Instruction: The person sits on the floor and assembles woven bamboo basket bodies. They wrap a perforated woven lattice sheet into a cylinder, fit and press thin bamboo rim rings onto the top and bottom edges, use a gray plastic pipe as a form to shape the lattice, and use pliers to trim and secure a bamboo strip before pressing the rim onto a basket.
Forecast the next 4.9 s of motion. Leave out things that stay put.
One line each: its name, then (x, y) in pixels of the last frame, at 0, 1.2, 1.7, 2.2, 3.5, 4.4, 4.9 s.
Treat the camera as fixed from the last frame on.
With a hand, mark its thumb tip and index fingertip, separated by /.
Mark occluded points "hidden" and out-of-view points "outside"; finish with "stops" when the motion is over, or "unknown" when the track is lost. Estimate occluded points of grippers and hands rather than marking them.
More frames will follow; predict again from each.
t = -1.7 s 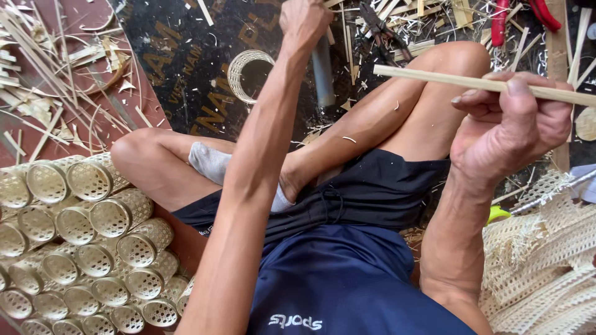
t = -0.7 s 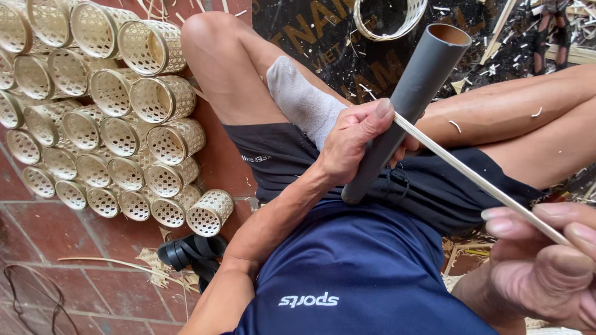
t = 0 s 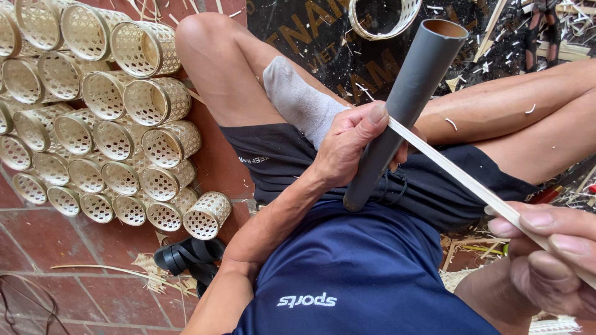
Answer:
gray plastic pipe: (403, 114) (416, 202) (360, 71) (403, 175) (424, 189) (374, 166) (325, 106)
thin bamboo strip: (484, 194) (365, 114) (404, 123) (404, 183) (441, 187) (402, 152) (465, 85)
left hand: (373, 111)/(406, 133) (368, 197)/(418, 224) (381, 91)/(364, 38) (382, 153)/(437, 194) (416, 178)/(423, 201) (386, 151)/(404, 157) unknown
right hand: (560, 260)/(572, 234) (427, 254)/(423, 243) (455, 197)/(476, 177) (426, 72)/(427, 95) (465, 208)/(482, 128) (464, 143)/(446, 107) (491, 55)/(494, 44)

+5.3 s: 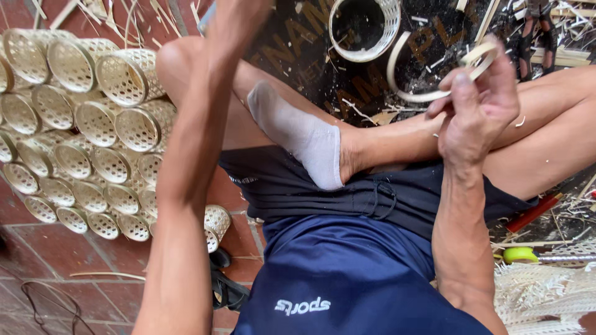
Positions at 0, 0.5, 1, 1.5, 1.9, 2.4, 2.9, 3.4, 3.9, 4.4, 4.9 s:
gray plastic pipe: (272, 77) (222, 19) stops
thin bamboo strip: (433, 95) (371, 163) (374, 160) (401, 114) (374, 5) outside outside outside stops
woven bamboo basket body: (364, 28) (364, 28) (364, 28) (364, 28) (364, 28) (364, 21) (367, 18) stops
right hand: (456, 75)/(477, 47) (396, 157)/(397, 143) (417, 191)/(416, 186) (429, 153)/(432, 144) (398, 72)/(392, 65) (387, 69)/(377, 57) (382, 67)/(377, 59) (383, 67)/(378, 58) (383, 67)/(378, 59) (371, 63)/(368, 55) (372, 46)/(377, 49)

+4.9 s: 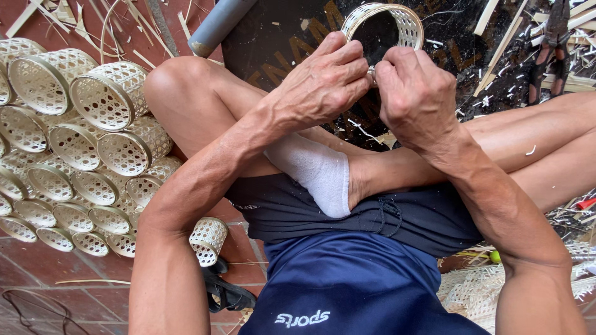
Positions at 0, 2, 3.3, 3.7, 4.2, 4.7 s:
thin bamboo strip: (384, 7) (385, 16) (375, 48) (375, 48) (376, 45) (376, 38)
woven bamboo basket body: (383, 42) (382, 51) (374, 61) (372, 59) stops
left hand: (357, 95)/(358, 82) (355, 102)/(372, 83) (354, 104)/(361, 87) (357, 94)/(360, 84) (361, 95)/(362, 81) (365, 94)/(378, 66)

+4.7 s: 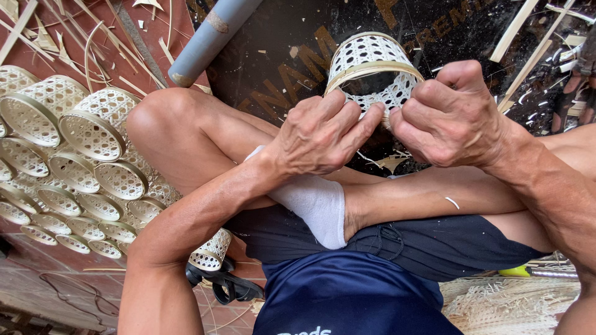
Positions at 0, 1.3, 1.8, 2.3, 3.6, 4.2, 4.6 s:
thin bamboo strip: (374, 70) (393, 53) (403, 44) hidden hidden hidden hidden
woven bamboo basket body: (374, 77) (390, 75) (400, 75) (382, 75) (383, 88) (373, 98) (374, 98)
left hand: (361, 131)/(375, 103) (352, 116)/(365, 59) (361, 110)/(379, 61) (391, 135)/(383, 122) (358, 62)/(352, 66) (359, 57)/(357, 56) (354, 62)/(352, 63)
right hand: (404, 120)/(399, 113) (389, 118)/(395, 118) (397, 122)/(395, 119) (429, 88)/(425, 94) (386, 50)/(408, 55) (404, 86)/(407, 94) (401, 80)/(402, 83)

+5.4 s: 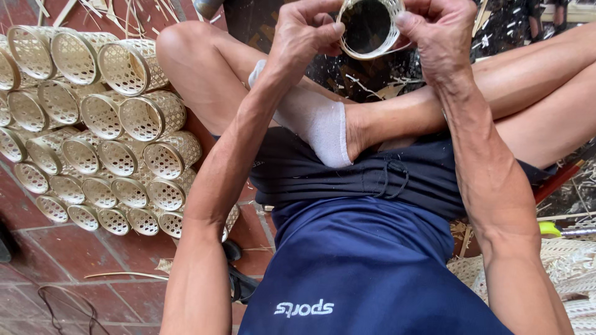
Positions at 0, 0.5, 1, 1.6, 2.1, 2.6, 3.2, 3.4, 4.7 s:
woven bamboo basket body: (371, 28) (376, 33) (372, 3) (380, 20) (376, 13) (377, 18) (378, 13) (390, 12) (388, 66)
left hand: (342, 25)/outside (347, 23)/(356, 0) (347, 23)/outside (344, 37)/(359, 14) (350, 35)/(336, 2) (372, 53)/(356, 38) (373, 50)/(356, 37) (384, 58)/(370, 24) (354, 106)/(341, 36)
right hand: (394, 13)/(394, 5) (410, 5)/(402, 18) (398, 2)/outside (411, 5)/outside (399, 17)/(407, 5) (400, 15)/(406, 17) (403, 8)/(406, 5) (423, 19)/(428, 7) (445, 60)/(431, 56)

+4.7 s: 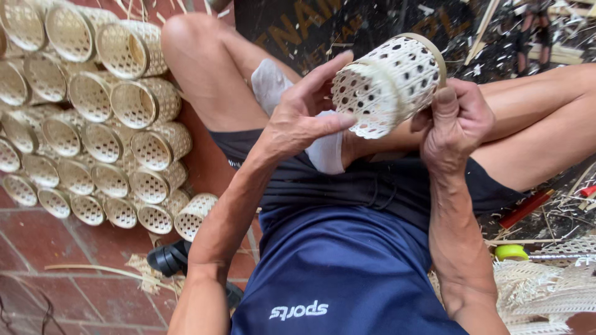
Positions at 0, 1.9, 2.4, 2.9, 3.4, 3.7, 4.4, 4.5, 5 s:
woven bamboo basket body: (387, 86) hidden (387, 44) (384, 49) (401, 42) (387, 45) (387, 41) (387, 38) (392, 30)

